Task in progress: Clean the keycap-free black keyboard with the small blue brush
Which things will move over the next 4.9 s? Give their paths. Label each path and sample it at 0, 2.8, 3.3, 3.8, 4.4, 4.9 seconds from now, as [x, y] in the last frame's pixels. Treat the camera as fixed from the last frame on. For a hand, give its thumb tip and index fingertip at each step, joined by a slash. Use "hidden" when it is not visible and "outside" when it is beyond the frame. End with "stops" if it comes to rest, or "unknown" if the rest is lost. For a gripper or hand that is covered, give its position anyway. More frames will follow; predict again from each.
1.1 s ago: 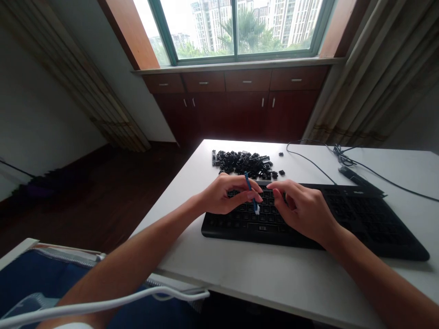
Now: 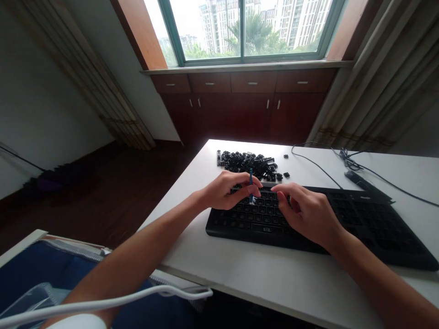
small blue brush: [251, 187] hidden [273, 192] [241, 176] [242, 180] [220, 175]
left hand: [253, 190]/[261, 188] [230, 171]/[220, 179] [232, 170]/[219, 179] unknown

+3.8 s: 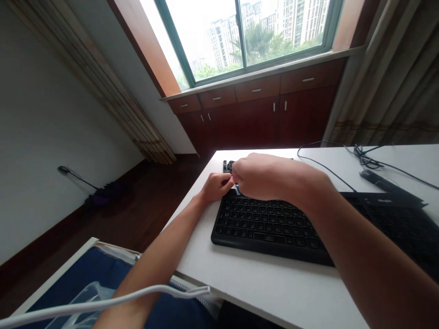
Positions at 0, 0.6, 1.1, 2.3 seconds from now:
small blue brush: [236, 186] [240, 189] [221, 186] [220, 191]
right hand: [245, 186]/[243, 189] [254, 183]/[253, 191] [223, 183]/[220, 188] [213, 182]/[218, 185]

